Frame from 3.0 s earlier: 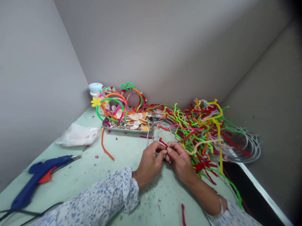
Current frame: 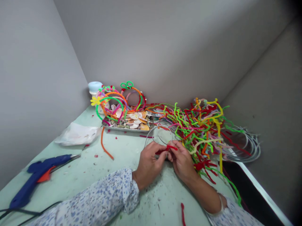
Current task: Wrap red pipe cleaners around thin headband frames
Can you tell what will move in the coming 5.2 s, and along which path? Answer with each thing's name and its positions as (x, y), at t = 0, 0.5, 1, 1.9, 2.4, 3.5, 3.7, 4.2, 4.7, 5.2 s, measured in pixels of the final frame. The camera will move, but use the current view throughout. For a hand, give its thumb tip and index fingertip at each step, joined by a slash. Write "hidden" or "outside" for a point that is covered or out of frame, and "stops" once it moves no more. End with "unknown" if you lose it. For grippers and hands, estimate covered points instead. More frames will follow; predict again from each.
red pipe cleaner: (168, 148) (169, 149) (167, 152) (170, 153) (171, 154) (171, 155) (171, 155) (169, 155) (167, 151) (168, 150)
left hand: (165, 152)/(168, 151) (165, 152)/(169, 152) (164, 148)/(167, 156) (165, 149)/(167, 156) (166, 151)/(166, 156) (164, 153)/(164, 157) (164, 153)/(164, 157) (166, 153)/(165, 157) (165, 153)/(165, 157) (165, 153)/(165, 153)

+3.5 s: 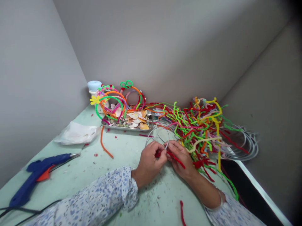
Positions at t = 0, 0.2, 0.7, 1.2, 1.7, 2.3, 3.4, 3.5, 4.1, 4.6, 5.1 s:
red pipe cleaner: (170, 154) (170, 154) (169, 153) (166, 150) (167, 149) (164, 144) (163, 145) (163, 145) (163, 145) stops
thin silver headband frame: (159, 131) (159, 131) (160, 131) (160, 130) (158, 129) (156, 126) stops
left hand: (163, 152)/(164, 155) (163, 152)/(163, 155) (165, 152)/(165, 155) (165, 152)/(164, 155) (164, 151)/(165, 152) (161, 147)/(163, 148) stops
right hand: (169, 144)/(167, 147) (170, 143)/(168, 148) (169, 144)/(168, 146) (168, 145)/(168, 147) (171, 142)/(171, 142) (171, 146)/(170, 149) (168, 145)/(167, 146) stops

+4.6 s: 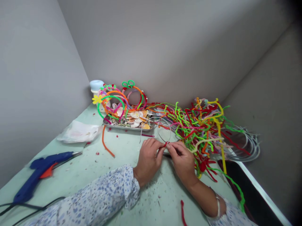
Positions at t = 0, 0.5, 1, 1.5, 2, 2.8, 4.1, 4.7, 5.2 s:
red pipe cleaner: (166, 144) (166, 143) (166, 142) (167, 143) (167, 143) (167, 144) (167, 145) (170, 149) (167, 148)
thin silver headband frame: (157, 125) (157, 125) (157, 126) (161, 128) (160, 128) (161, 129) stops
right hand: (169, 145)/(167, 146) (169, 145)/(167, 147) (169, 146)/(168, 148) (171, 147)/(170, 151) (170, 146)/(169, 149) (171, 143)/(170, 148) stops

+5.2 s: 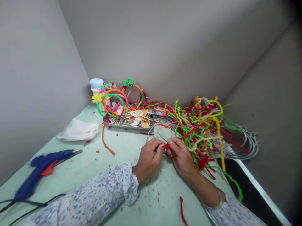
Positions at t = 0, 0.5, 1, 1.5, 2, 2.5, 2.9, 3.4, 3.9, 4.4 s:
red pipe cleaner: (166, 146) (166, 148) (171, 150) (171, 152) (171, 155) (167, 147) (165, 145) stops
right hand: (170, 142)/(169, 144) (169, 142)/(168, 144) (169, 142)/(168, 144) (169, 143)/(168, 145) (169, 147)/(168, 146) (169, 146)/(170, 143) (167, 147)/(166, 144) (166, 146)/(166, 147) stops

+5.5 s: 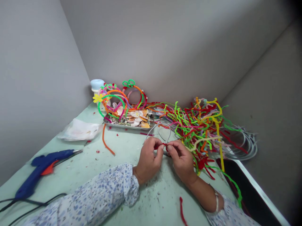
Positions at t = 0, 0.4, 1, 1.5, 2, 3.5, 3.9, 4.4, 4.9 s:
left hand: (161, 146)/(163, 146) (162, 147)/(163, 148) (164, 148)/(166, 152) stops

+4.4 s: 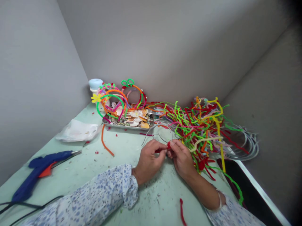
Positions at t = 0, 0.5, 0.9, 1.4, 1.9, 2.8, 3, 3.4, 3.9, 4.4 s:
red pipe cleaner: (168, 146) (167, 146) (165, 148) (167, 150) (169, 153) (173, 156) (172, 157) (172, 156) (170, 154) (167, 147)
left hand: (163, 150)/(168, 151) (164, 148)/(167, 151) (164, 147)/(166, 153) (165, 148)/(166, 153) (165, 149)/(166, 153) (165, 154)/(166, 157) (166, 154)/(167, 157) (167, 154)/(167, 156) (166, 153)/(167, 154) (163, 149)/(165, 150)

